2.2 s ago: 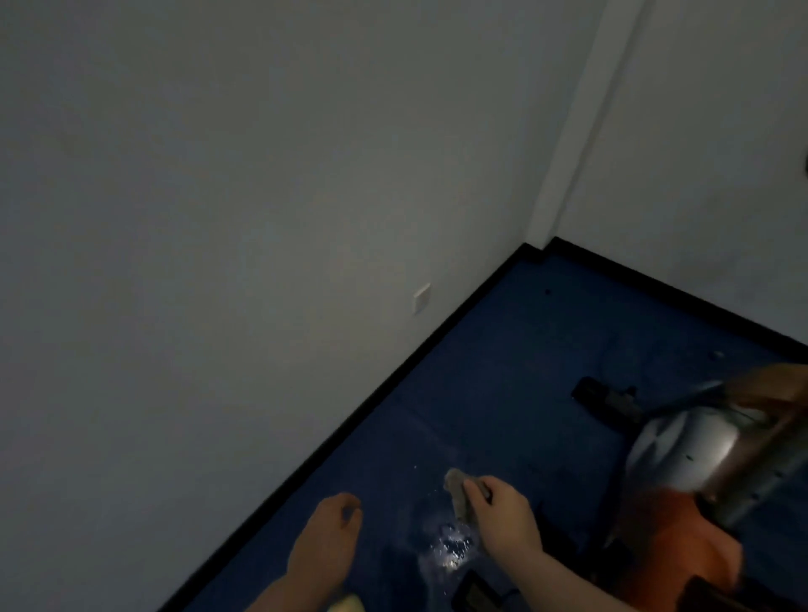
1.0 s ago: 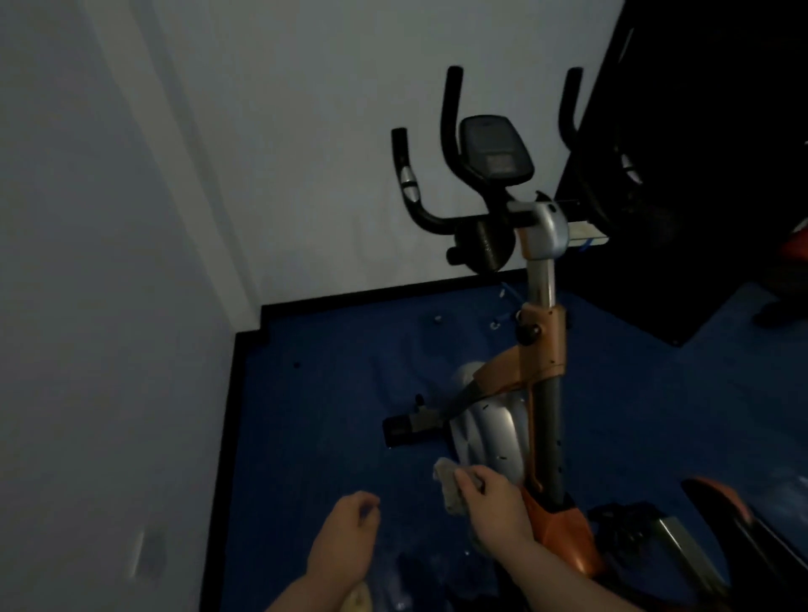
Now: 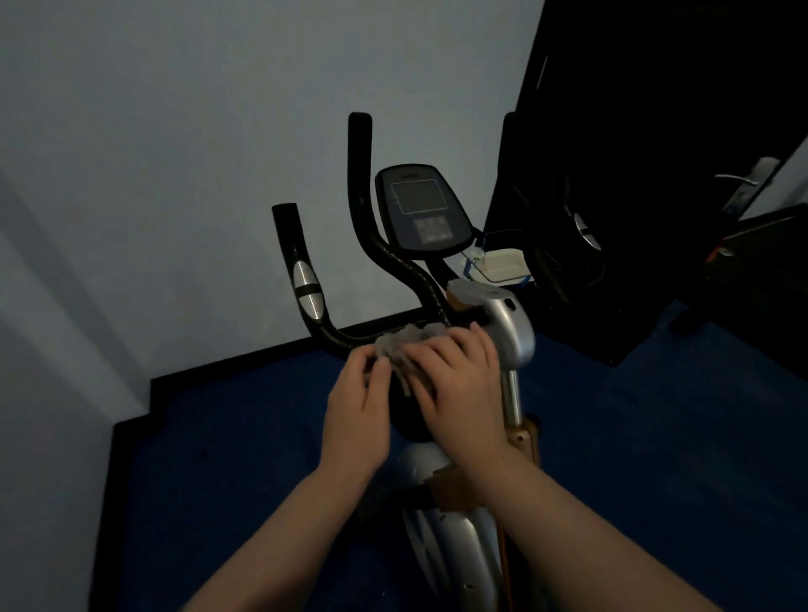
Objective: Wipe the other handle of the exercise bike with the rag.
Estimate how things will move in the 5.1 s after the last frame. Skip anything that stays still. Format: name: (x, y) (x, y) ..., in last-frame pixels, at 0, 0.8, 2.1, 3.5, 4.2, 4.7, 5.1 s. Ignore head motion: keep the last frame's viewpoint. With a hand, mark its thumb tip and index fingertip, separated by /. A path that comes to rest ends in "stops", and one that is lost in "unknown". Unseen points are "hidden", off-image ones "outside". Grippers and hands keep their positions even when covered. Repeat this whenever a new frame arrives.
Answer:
gray rag: (407, 346) (413, 352) (397, 381) (473, 327) (448, 329) (419, 280) (452, 321)
left hand: (383, 356)/(400, 353) (386, 366)/(414, 352) (371, 362)/(414, 364) (405, 326)/(416, 321) (409, 324)/(405, 305) (380, 320)/(389, 312) (412, 322)/(421, 312)
right hand: (415, 367)/(410, 349) (428, 365)/(422, 349) (393, 371)/(398, 381) (467, 313)/(470, 313) (445, 325)/(451, 331) (418, 275)/(425, 278) (445, 307)/(455, 316)

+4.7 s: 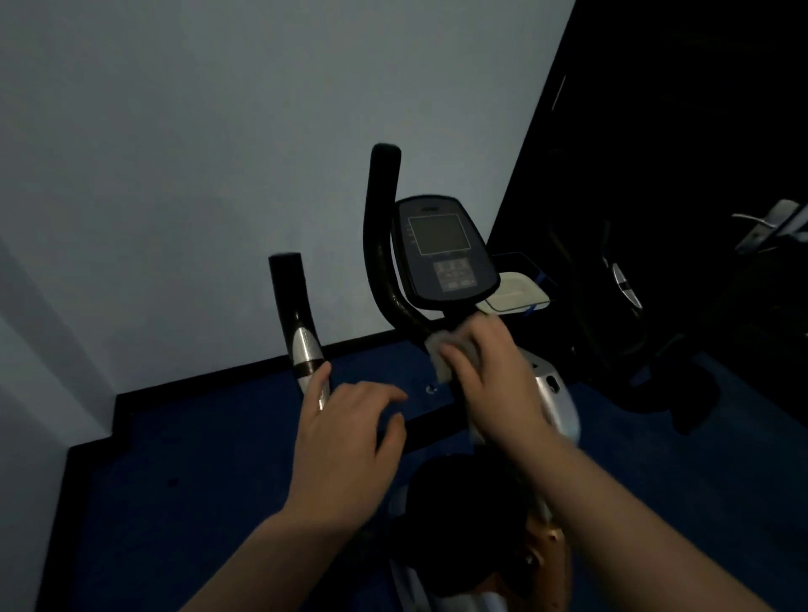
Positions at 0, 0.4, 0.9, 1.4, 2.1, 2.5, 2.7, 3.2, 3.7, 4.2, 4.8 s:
gray rag: (447, 353) (487, 407) (475, 387) (450, 353) (421, 329) (417, 319) (393, 275) (371, 232) (393, 258) (392, 246) (372, 179)
left hand: (400, 409)/(411, 397) (444, 420)/(454, 404) (449, 428)/(451, 407) (414, 385)/(420, 364) (332, 305)/(317, 265) (331, 309)/(321, 276) (322, 293)/(318, 264) (319, 263)/(316, 240) (323, 266)/(318, 246) (323, 267)/(318, 251) (322, 268)/(317, 253)
right hand: (446, 346)/(456, 352) (479, 390)/(491, 401) (467, 379)/(481, 391) (440, 342)/(454, 346) (405, 317)/(422, 316) (407, 309)/(430, 315) (377, 248)/(399, 252) (379, 224)/(384, 225) (399, 213)/(411, 217) (401, 199)/(410, 203) (359, 163)/(364, 156)

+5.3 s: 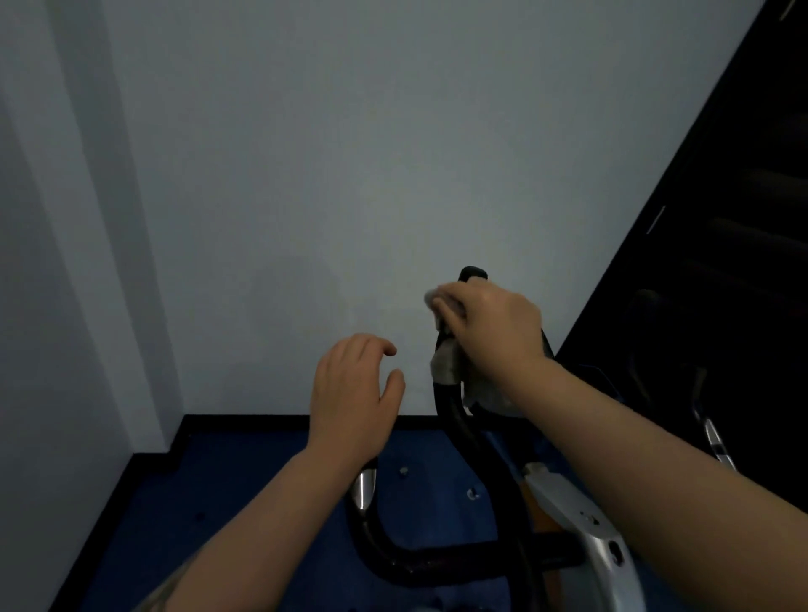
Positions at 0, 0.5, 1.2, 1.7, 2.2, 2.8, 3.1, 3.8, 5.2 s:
gray rag: (446, 341) (460, 409) (489, 485) (510, 539) outside outside (540, 593) (539, 571) (539, 525)
left hand: (396, 366)/(395, 352) (401, 369)/(397, 348) (467, 509)/(466, 458) (472, 551)/(479, 518) (476, 553)/(480, 532) (481, 558)/(484, 531) (482, 561)/(484, 534) (478, 555)/(483, 532) (459, 544)/(474, 537)
right hand: (439, 297)/(437, 293) (423, 361)/(415, 358) (483, 456)/(477, 445) (521, 514)/(515, 498) outside/(537, 579) outside/(547, 603) (534, 587)/(542, 558) (531, 549)/(535, 521) (539, 524)/(529, 501)

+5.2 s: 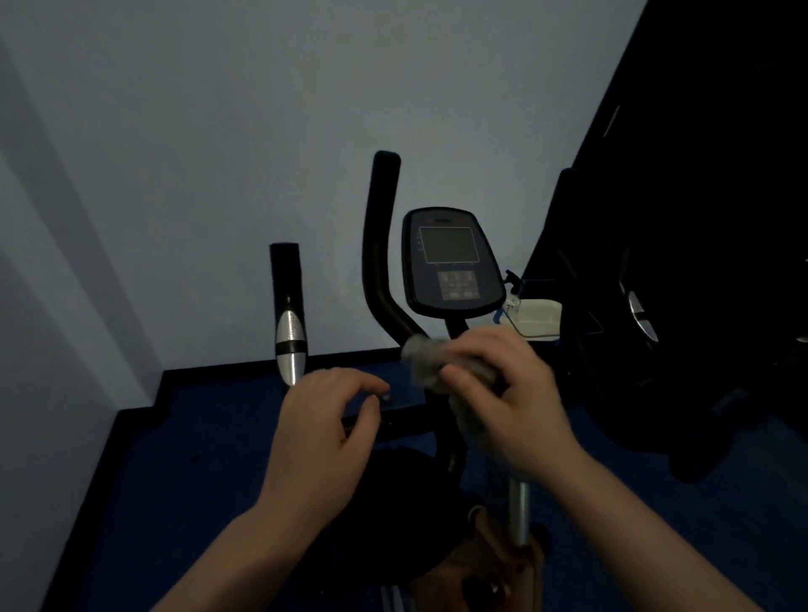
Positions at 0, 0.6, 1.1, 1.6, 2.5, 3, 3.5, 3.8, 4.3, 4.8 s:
gray rag: (444, 371) (368, 428) (377, 427) (330, 422) (287, 321) (300, 295) (278, 264) (270, 265) (282, 272) (300, 386)
left hand: (375, 397)/(390, 392) (328, 407)/(341, 401) (318, 400)/(335, 387) (298, 358)/(316, 342) (292, 269)/(317, 250) (280, 257)/(310, 243) (247, 228)/(269, 215) (238, 222)/(261, 211) (264, 230)/(287, 223) (311, 278)/(331, 285)
right hand: (443, 369)/(436, 354) (368, 432)/(349, 395) (379, 433)/(354, 406) (328, 412)/(340, 412) (280, 309)/(304, 302) (305, 269)/(301, 292) (289, 220)/(286, 230) (279, 225)/(274, 232) (298, 245)/(300, 257) (318, 364)/(314, 399)

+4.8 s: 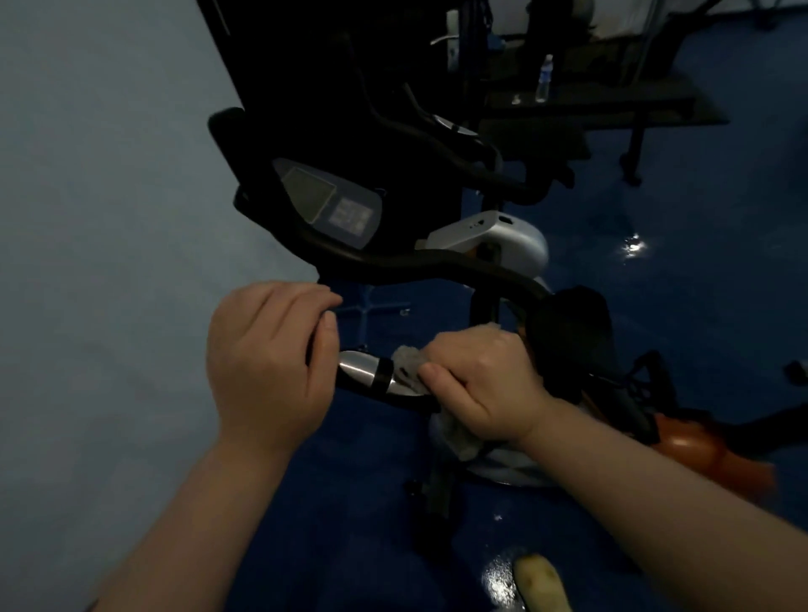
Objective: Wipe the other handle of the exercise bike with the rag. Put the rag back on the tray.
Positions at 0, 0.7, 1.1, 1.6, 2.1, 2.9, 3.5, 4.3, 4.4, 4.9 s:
gray rag: (427, 385) (355, 391) (322, 348) (294, 349) (431, 383) (460, 308) (363, 402) (493, 438) (509, 477) outside
left hand: (317, 305)/(326, 297) (274, 269)/(307, 253) (248, 264)/(293, 247) (254, 266)/(300, 255) (317, 298)/(322, 302) (319, 286)/(335, 292) (313, 285)/(326, 291) (400, 400)/(368, 337) (443, 440)/(411, 368) outside
right hand: (424, 349)/(441, 380) (341, 339)/(355, 348) (337, 349)/(345, 347) (296, 330)/(308, 336) (431, 332)/(428, 326) (480, 311)/(476, 311) (366, 338)/(372, 347) (504, 442)/(512, 393) (517, 484)/(516, 437) outside

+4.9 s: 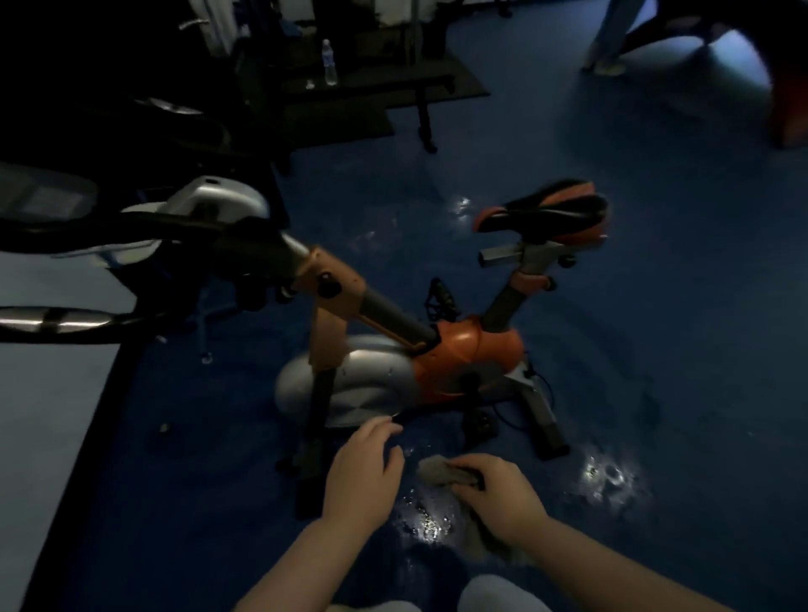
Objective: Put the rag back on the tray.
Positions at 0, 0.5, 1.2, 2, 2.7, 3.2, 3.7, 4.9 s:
gray rag: (460, 495) (625, 519) (740, 413) outside (743, 215) (691, 161) (600, 153) (439, 124)
left hand: (400, 442)/(404, 419) (551, 450)/(556, 435) (646, 364)/(650, 362) (716, 302)/(717, 301) (672, 217)/(672, 217) (639, 182)/(636, 183) (568, 187)/(567, 186) (432, 145)/(428, 141)
right hand: (454, 489)/(444, 463) (617, 504)/(609, 479) (734, 393)/(733, 383) (805, 307)/(796, 301) (728, 205)/(719, 204) (677, 156)/(669, 157) (589, 151)/(580, 154) (431, 125)/(424, 128)

